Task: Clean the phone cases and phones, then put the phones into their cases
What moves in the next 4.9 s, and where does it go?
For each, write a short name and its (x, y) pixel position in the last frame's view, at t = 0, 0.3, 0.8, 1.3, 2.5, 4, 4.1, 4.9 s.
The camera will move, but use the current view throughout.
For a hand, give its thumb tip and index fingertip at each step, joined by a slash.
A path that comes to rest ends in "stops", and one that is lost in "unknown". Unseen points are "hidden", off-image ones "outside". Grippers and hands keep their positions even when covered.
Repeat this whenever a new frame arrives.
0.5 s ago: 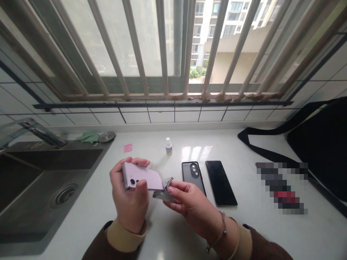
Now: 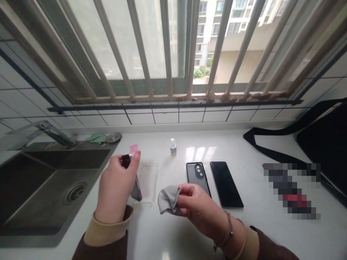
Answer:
pink smartphone: (145, 178) (143, 178) (147, 182) (147, 185) (145, 187) (146, 182) (146, 182) (146, 179)
grey cleaning cloth: (169, 200) (167, 207) (166, 210) (167, 210) (148, 254) (158, 226) (158, 226) (158, 223)
right hand: (169, 202)/(167, 201) (166, 209)/(166, 208) (165, 213)/(166, 210) (165, 212)/(166, 210) outside (159, 226)/(160, 231) unknown

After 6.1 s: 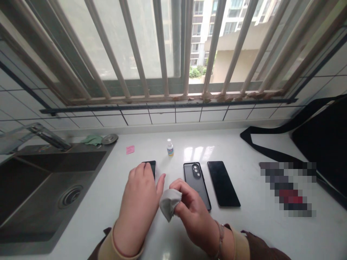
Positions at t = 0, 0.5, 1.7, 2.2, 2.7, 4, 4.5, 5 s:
grey cleaning cloth: (170, 203) (181, 181) (191, 168) (192, 175) (185, 170) (183, 171) (170, 197) (195, 159)
black-rimmed translucent phone case: (197, 186) (197, 186) (197, 186) (195, 188) (180, 190) (180, 200) (169, 183) (176, 195)
left hand: (161, 176)/(153, 169) (179, 173)/(178, 181) (170, 173)/(173, 171) (178, 179)/(180, 182) (185, 180)/(183, 165) (181, 177)/(189, 172) (163, 163)/(181, 174) (175, 170)/(190, 182)
right hand: (171, 201)/(172, 203) (181, 179)/(179, 177) (192, 165)/(191, 170) (200, 174)/(198, 175) (187, 167)/(188, 173) (189, 173)/(178, 169) (174, 198)/(166, 203) (196, 166)/(191, 167)

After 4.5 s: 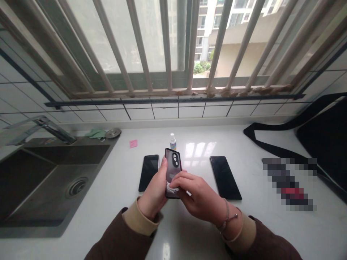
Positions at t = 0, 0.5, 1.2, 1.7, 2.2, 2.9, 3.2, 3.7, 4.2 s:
grey cleaning cloth: (173, 188) (198, 152) (174, 180) (182, 165) (175, 176) (198, 152) (180, 167) (180, 175) (183, 165)
black-rimmed translucent phone case: (173, 173) (181, 183) (172, 171) (173, 171) (173, 171) (179, 180) (179, 178) (175, 172) (186, 200)
left hand: (166, 156)/(184, 167) (178, 163)/(193, 175) (164, 156)/(180, 164) unknown
right hand: (177, 189)/(169, 193) (199, 159)/(194, 160) (179, 180)/(175, 182) (189, 168)/(180, 162) (182, 182)/(174, 178) (200, 157)/(195, 152) (187, 172)/(177, 166) (186, 174)/(180, 174) (191, 166)/(182, 161)

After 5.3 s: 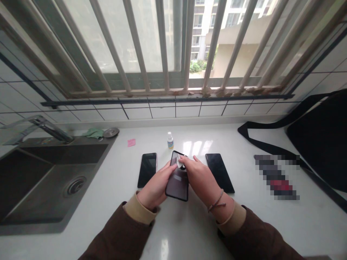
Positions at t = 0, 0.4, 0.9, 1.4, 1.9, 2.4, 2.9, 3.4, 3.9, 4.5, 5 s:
grey cleaning cloth: (179, 161) (175, 168) (168, 181) (173, 177) (186, 156) (191, 152) (187, 158) (183, 163) (175, 173) (183, 160) (174, 175)
black-rimmed translucent phone case: (178, 176) (175, 173) (163, 165) (172, 169) (175, 192) (171, 181) (173, 172) (171, 168) (156, 159) (170, 170) (151, 162)
left hand: (180, 165)/(184, 157) (171, 158)/(177, 158) (158, 153)/(166, 155) (169, 155)/(178, 157) (180, 172)/(191, 185) (170, 159)/(187, 168) (170, 159)/(182, 162) (168, 159)/(173, 158) (149, 152)/(157, 146) (169, 158)/(172, 152) (151, 153)/(153, 148)
right hand: (188, 167)/(178, 162) (185, 171)/(175, 169) (176, 179)/(166, 182) (176, 171)/(169, 173) (192, 157)/(185, 159) (195, 155)/(188, 154) unknown

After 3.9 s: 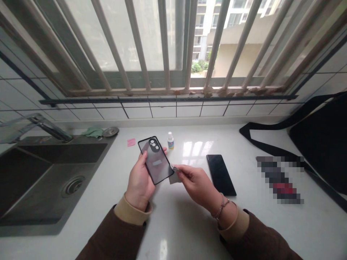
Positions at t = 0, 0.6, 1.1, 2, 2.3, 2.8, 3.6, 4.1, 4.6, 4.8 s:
grey cleaning cloth: (175, 175) (183, 161) (174, 177) (193, 155) (181, 161) (185, 160) (177, 158) (176, 164) (181, 171) (177, 173)
black-rimmed translucent phone case: (156, 160) (170, 171) (151, 163) (170, 180) (172, 192) (170, 185) (176, 190) (163, 162) (157, 161) (152, 164)
left hand: (148, 152)/(157, 146) (169, 159)/(172, 152) (150, 154)/(153, 148) (167, 155)/(181, 166) (178, 163)/(187, 185) (176, 161)/(186, 177) (180, 166)/(181, 167) (157, 154)/(156, 150) (162, 155)/(160, 147) (153, 160)/(155, 150)
right hand: (177, 173)/(168, 170) (186, 161)/(179, 156) (174, 172)/(168, 174) (194, 155)/(189, 154) (186, 164)/(178, 158) (188, 163)/(181, 163) (188, 168)/(176, 162) (184, 170)/(174, 163) (178, 167)/(173, 164) (174, 170)/(168, 169)

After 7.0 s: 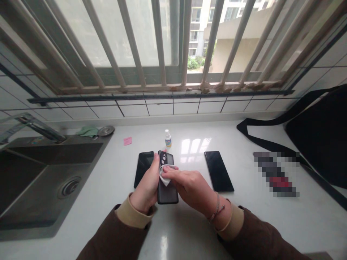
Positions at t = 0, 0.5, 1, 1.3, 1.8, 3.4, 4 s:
grey cleaning cloth: (166, 175) (174, 163) (167, 172) (159, 193) (161, 181) (178, 169) (188, 160)
black-rimmed translucent phone case: (167, 178) (169, 197) (163, 172) (148, 163) (148, 164) (174, 168) (180, 169)
left hand: (160, 153)/(173, 155) (174, 160)/(186, 179) (152, 152)/(169, 156) (132, 149)/(155, 152) (132, 150)/(157, 154) (173, 161)/(163, 149) (182, 175)/(176, 158)
right hand: (173, 179)/(161, 175) (185, 165)/(173, 157) (176, 177)/(162, 172) (170, 191)/(155, 190) (169, 184)/(154, 182) (181, 167)/(174, 167) (193, 161)/(191, 163)

